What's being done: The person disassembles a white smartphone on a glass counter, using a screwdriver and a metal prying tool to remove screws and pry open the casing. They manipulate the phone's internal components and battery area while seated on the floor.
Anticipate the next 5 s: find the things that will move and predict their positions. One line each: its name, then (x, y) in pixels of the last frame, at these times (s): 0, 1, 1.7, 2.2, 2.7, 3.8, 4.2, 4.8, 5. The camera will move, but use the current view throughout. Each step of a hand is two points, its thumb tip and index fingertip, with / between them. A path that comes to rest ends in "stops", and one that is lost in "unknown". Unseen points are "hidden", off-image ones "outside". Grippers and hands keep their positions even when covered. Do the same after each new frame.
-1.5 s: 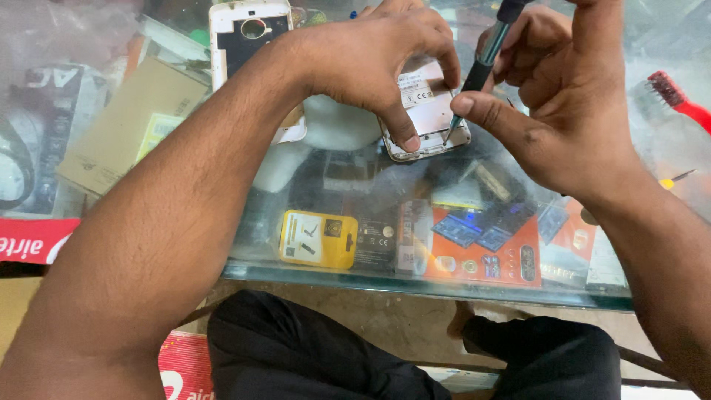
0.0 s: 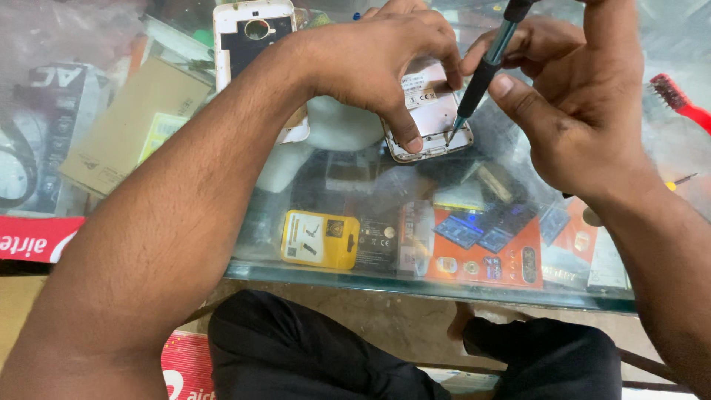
black and teal screwdriver: (485, 70) (485, 70) (484, 71) (473, 79) (459, 93) (465, 87) (454, 83) (468, 80) (468, 77)
left hand: (404, 153)/(451, 83) (401, 153)/(449, 77) (408, 154)/(450, 75) (405, 153)/(442, 88) (410, 151)/(453, 87) (409, 148)/(451, 74) (405, 148)/(414, 95) (409, 150)/(445, 75) (409, 153)/(449, 80)
right hand: (494, 89)/outside (498, 94)/outside (471, 106)/outside (452, 119)/(524, 30) (455, 120)/(515, 33) (452, 119)/(518, 28) (454, 105)/(497, 8) (472, 102)/outside (454, 107)/outside

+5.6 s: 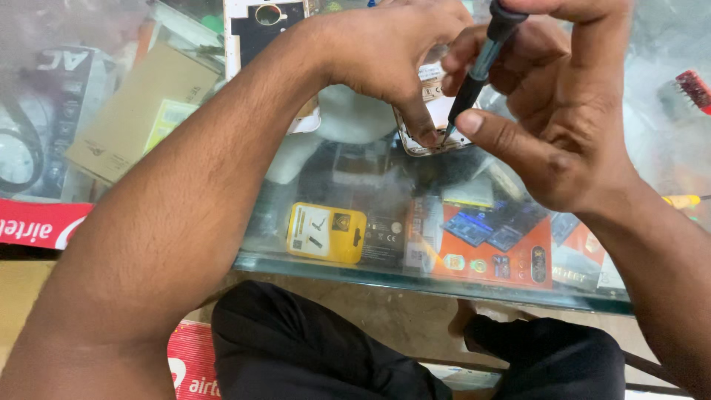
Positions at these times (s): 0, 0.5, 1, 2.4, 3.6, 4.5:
black and teal screwdriver: (474, 80) (481, 69) (525, 46) (507, 48) (500, 52) (496, 53)
left hand: (423, 145)/(446, 84) (423, 147)/(454, 80) (421, 139)/(468, 77) (405, 135)/(458, 53) stops
right hand: (458, 118)/(514, 15) (467, 106)/outside (497, 85)/outside (477, 92)/outside (475, 96)/outside (471, 97)/outside

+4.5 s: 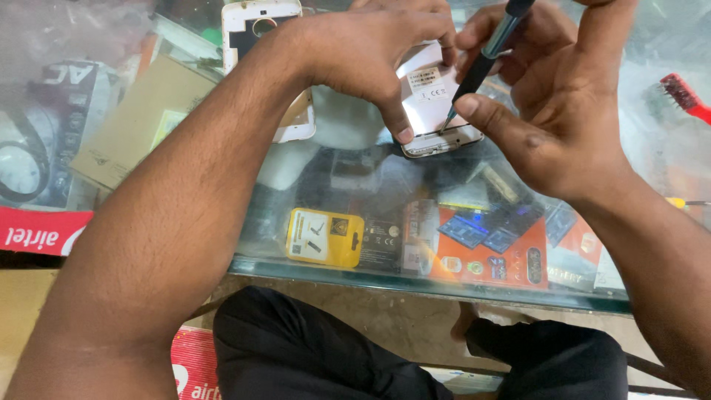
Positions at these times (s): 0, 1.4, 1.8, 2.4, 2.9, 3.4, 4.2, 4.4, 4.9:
black and teal screwdriver: (485, 60) (486, 59) (487, 57) (488, 59) (486, 57) (488, 55) (492, 54) (494, 54) (501, 54)
right hand: (464, 102)/outside (465, 98)/outside (466, 101)/outside (482, 94)/outside (472, 99)/outside (475, 92)/outside (483, 86)/outside (467, 86)/outside (503, 85)/outside

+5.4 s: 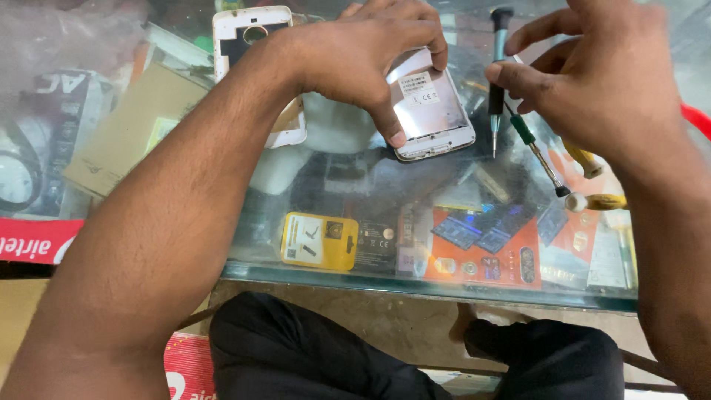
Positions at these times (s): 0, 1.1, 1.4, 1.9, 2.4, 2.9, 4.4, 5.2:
black and teal screwdriver: (498, 80) (469, 88) stops
flat metal prying tool: hidden hidden (486, 65) (470, 137) (467, 139) (466, 137) (467, 134) (472, 130)
left hand: (390, 148)/(438, 67) (386, 149)/(436, 67) (390, 148)/(437, 66) (393, 147)/(440, 63) (389, 146)/(438, 63) (387, 146)/(433, 64) (380, 158)/(445, 84) (382, 155)/(449, 81)
right hand: (506, 74)/(533, 22) (553, 43)/(558, 54) (512, 71)/(507, 60) (499, 145)/(489, 129) (496, 142)/(486, 134) (490, 138)/(484, 126) (472, 139)/(470, 128) (486, 134)/(479, 119)

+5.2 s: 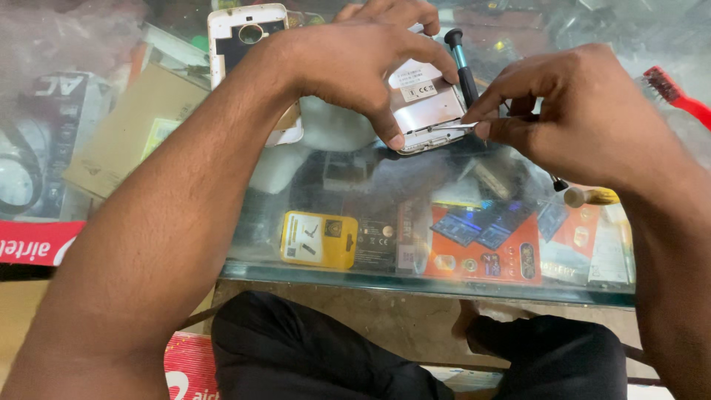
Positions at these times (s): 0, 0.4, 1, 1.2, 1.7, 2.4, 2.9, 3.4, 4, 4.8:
flat metal prying tool: (471, 126) (469, 127) (477, 90) (476, 116) (464, 128) (477, 114) (458, 110) (470, 81) (499, 54) (502, 10)
left hand: (381, 152)/(448, 77) (382, 152)/(449, 77) (380, 153)/(444, 79) (382, 156)/(446, 80) (382, 157)/(449, 79) (385, 157)/(449, 82) (394, 155)/(456, 77) (389, 152)/(453, 73) (474, 79)/(466, 65) (361, 16)/(369, 14)
right hand: (486, 130)/(478, 115) (482, 131)/(474, 115) (481, 102)/(480, 74) (479, 123)/(476, 104) (478, 137)/(472, 122) (450, 141)/(456, 120) (442, 132)/(462, 135) (468, 105)/(486, 103) (494, 69)/(489, 80) (524, 23)/(502, 21)

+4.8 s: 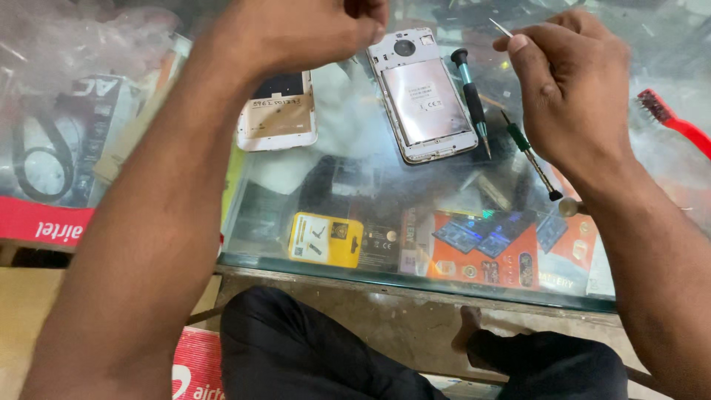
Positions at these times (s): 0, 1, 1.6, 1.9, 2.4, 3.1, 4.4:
flat metal prying tool: (508, 33) (548, 6) (583, 20) (511, 79) (542, 114) (541, 119) (508, 183)
left hand: (375, 34)/(383, 33) (424, 95)/outside (415, 148)/(438, 73) (404, 163)/(434, 74) (404, 169)/(440, 68) (402, 171)/(440, 65) (396, 160)/(442, 67)
right hand: (528, 45)/(507, 43) (548, 27)/(563, 11) (536, 28)/(529, 33) (477, 104)/(464, 112) (476, 125)/(473, 121) (463, 139)/(461, 133) (475, 152)/(452, 144)

